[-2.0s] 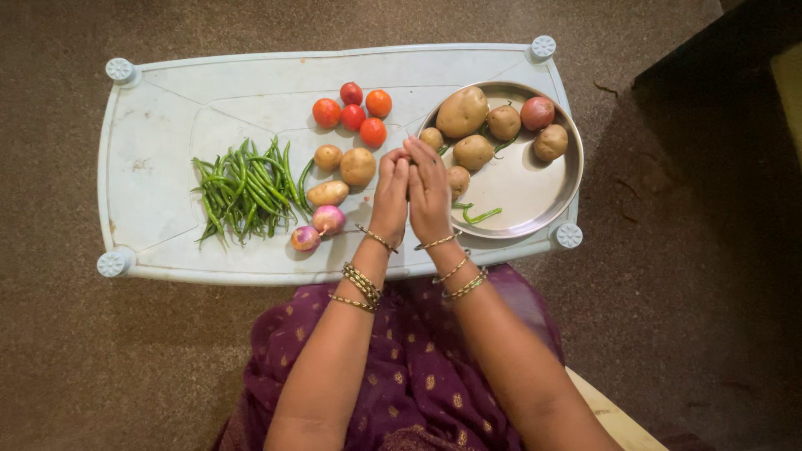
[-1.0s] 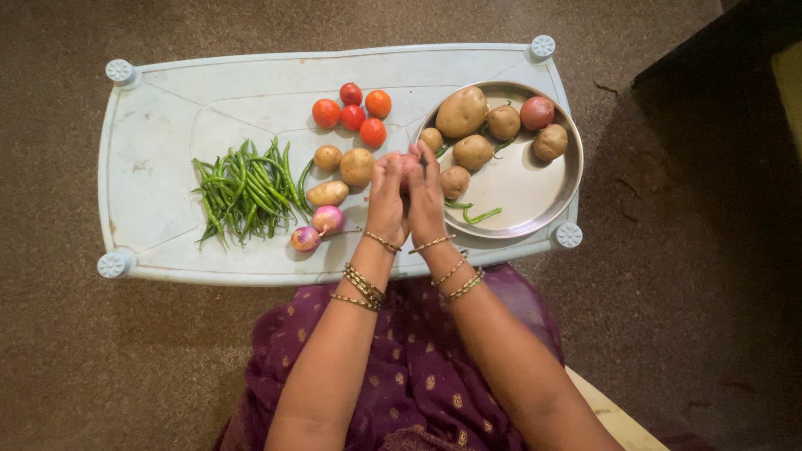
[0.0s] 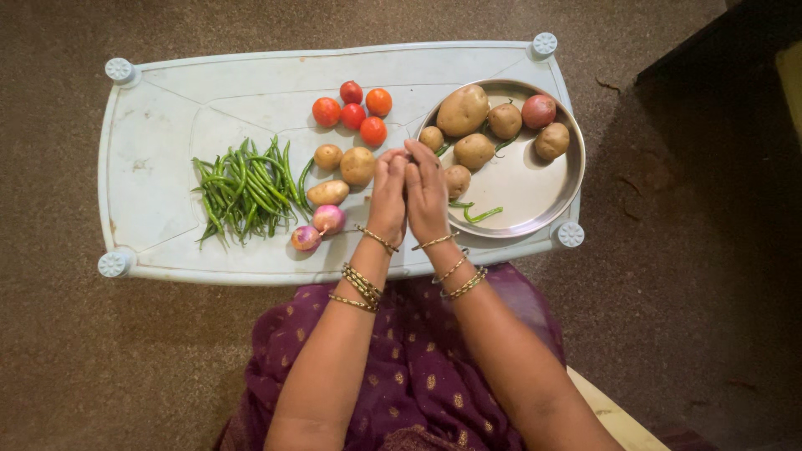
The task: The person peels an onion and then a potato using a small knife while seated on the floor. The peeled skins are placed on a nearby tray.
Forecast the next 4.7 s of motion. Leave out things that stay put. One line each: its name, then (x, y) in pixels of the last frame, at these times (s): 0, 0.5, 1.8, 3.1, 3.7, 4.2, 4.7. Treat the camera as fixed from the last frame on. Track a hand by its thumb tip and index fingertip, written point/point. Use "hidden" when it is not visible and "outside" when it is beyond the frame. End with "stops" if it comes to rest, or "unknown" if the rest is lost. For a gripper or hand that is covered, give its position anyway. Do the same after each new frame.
small black cloth scrap: hidden hidden hidden hidden (426, 152) (417, 154) (408, 155)
left hand: (395, 160)/(404, 152) (419, 171)/(408, 162) (399, 162)/(409, 156) (373, 162)/(407, 155) (419, 167)/(414, 159) (384, 165)/(403, 160) (393, 157)/(400, 150)
right hand: (411, 166)/(409, 143) (438, 151)/(419, 152) (415, 160)/(411, 145) (395, 174)/(394, 154) (436, 149)/(421, 148) (427, 156)/(411, 150) (408, 164)/(409, 141)

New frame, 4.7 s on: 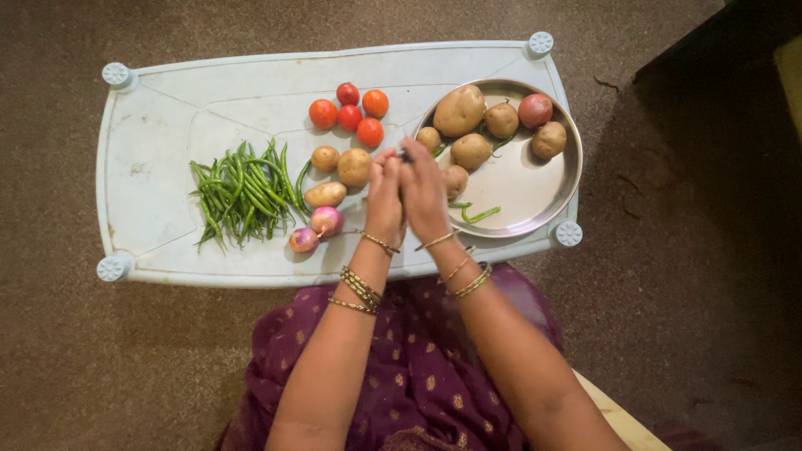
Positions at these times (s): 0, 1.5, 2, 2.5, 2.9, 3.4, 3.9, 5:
red onion: (399, 169) (427, 188) (380, 168) (415, 181) (416, 176) (395, 177) (381, 193) (476, 217)
small black cloth scrap: (405, 155) (427, 154) (380, 174) (403, 159) (420, 148) (411, 157) (397, 196) hidden
pale blue plastic table: (337, 165) (337, 165) (337, 165) (337, 165) (337, 165) (337, 165) (337, 165) (344, 144)
left hand: (390, 158)/(397, 150) (426, 177)/(429, 167) (361, 160)/(385, 153) (400, 162)/(416, 161) (422, 171)/(414, 157) (374, 165)/(394, 161) (353, 185)/(382, 182) (320, 220)/(330, 221)
right hand: (405, 165)/(406, 141) (440, 150)/(421, 144) (384, 185)/(380, 156) (421, 153)/(406, 147) (432, 145)/(413, 145) (419, 161)/(402, 152) (370, 206)/(380, 174) (484, 196)/(472, 198)

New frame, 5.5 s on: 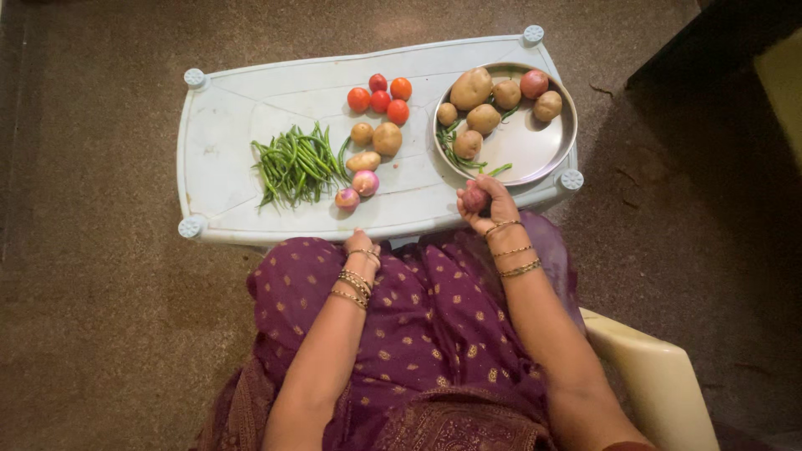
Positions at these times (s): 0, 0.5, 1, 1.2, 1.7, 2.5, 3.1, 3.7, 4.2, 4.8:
red onion: (475, 198) (496, 191) (464, 187) (444, 172) (400, 158) (408, 157) (388, 154) (406, 160) (391, 156) (399, 156)
small black cloth scrap: hidden hidden hidden (458, 163) (440, 140) (424, 155) (381, 141) (420, 154) (387, 144) (406, 142)
left hand: (357, 224)/(362, 227) (412, 239)/(410, 238) (429, 251)/(439, 247) (427, 193)/(432, 191) (384, 146)/(402, 151) (405, 151)/(403, 139) (359, 139)/(388, 144) (404, 156)/(399, 144) (374, 148)/(383, 142) (390, 140)/(395, 142)
right hand: (481, 179)/(482, 177) (505, 174)/(508, 171) (463, 168)/(469, 160) (438, 162)/(441, 150) (429, 142)/(437, 131) (423, 144)/(422, 141) (389, 162)/(382, 147) (422, 144)/(421, 142) (392, 161)/(390, 149) (416, 146)/(411, 141)

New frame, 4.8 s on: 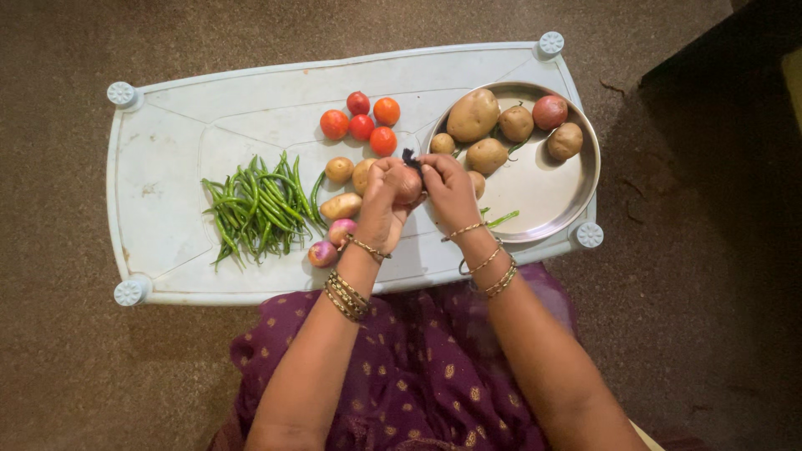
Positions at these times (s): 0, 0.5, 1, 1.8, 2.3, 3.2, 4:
red onion: (403, 184) (389, 174) (391, 173) (390, 180) (402, 191) (393, 185) (379, 173)
small black cloth scrap: (412, 163) (383, 181) (407, 167) (377, 183) (401, 164) (393, 169) (374, 190)
left hand: (392, 167)/(399, 163) (367, 164)/(385, 160) (372, 161)/(387, 158) (341, 161)/(391, 158) (396, 176)/(394, 166) (374, 165)/(393, 162) (357, 161)/(377, 166)
right hand: (424, 168)/(418, 161) (389, 198)/(389, 192) (413, 177)/(415, 167) (385, 206)/(376, 193) (417, 170)/(411, 166) (400, 182)/(401, 173) (382, 201)/(383, 193)

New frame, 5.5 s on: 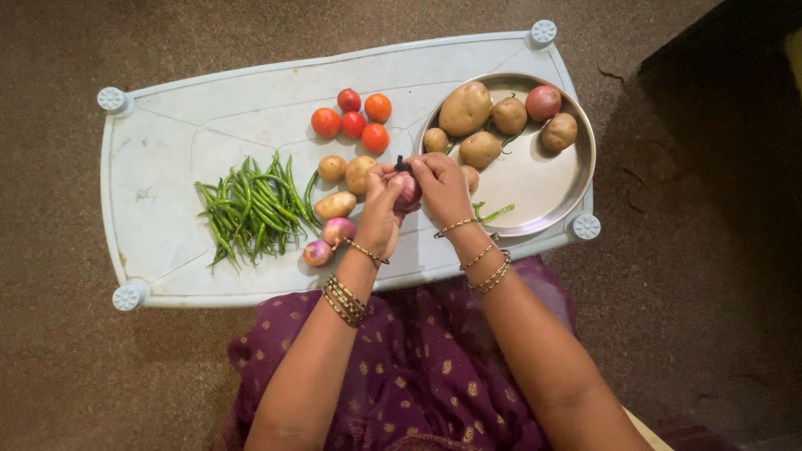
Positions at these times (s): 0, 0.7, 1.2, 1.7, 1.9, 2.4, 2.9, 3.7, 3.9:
red onion: (403, 189) (377, 169) (392, 173) (392, 176) (384, 169) (398, 186) (382, 174) (385, 176) (377, 171)
small black cloth scrap: (402, 165) (382, 178) (402, 158) (403, 157) (375, 172) (398, 159) (372, 175) (382, 168) (373, 180)
left hand: (396, 176)/(396, 172) (355, 158)/(378, 158) (378, 162)/(387, 152) (373, 169)/(385, 159) (359, 159)/(378, 150) (392, 174)/(395, 159) (360, 164)/(373, 155) (368, 166)/(378, 159) (352, 164)/(369, 158)
right hand: (415, 164)/(408, 164) (390, 186)/(391, 179) (414, 173)/(413, 162) (412, 168)/(409, 157) (382, 197)/(377, 184) (413, 167)/(407, 162) (379, 197)/(373, 186) (387, 189)/(386, 183) (383, 195)/(383, 189)

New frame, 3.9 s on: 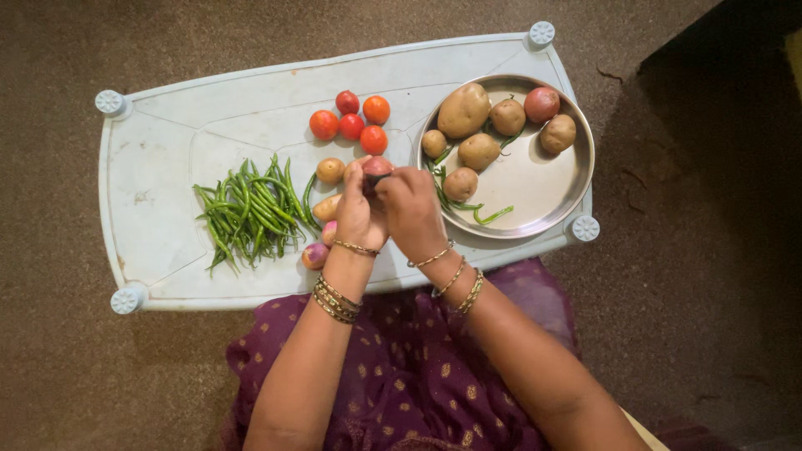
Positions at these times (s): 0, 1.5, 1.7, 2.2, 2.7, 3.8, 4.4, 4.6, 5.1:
red onion: (377, 173) (394, 185) (378, 183) (399, 184) (375, 173) (385, 176) (395, 181) (383, 171) (392, 173)
small black cloth scrap: (373, 182) (396, 161) (372, 172) (402, 158) (367, 190) (374, 175) (405, 154) (383, 173) (402, 160)
left hand: (352, 165)/(370, 159) (388, 168)/(394, 158) (351, 166)/(371, 166) (382, 171)/(384, 170) (349, 162)/(374, 161) (342, 162)/(385, 158) (371, 164)/(383, 164) (356, 158)/(371, 154) (372, 160)/(388, 155)
right hand: (384, 197)/(383, 191) (407, 172)/(405, 165) (383, 196)/(379, 184) (414, 166)/(410, 164) (376, 205)/(373, 198) (384, 199)/(378, 187) (416, 167)/(414, 160) (391, 190)/(392, 180) (412, 175)/(412, 168)

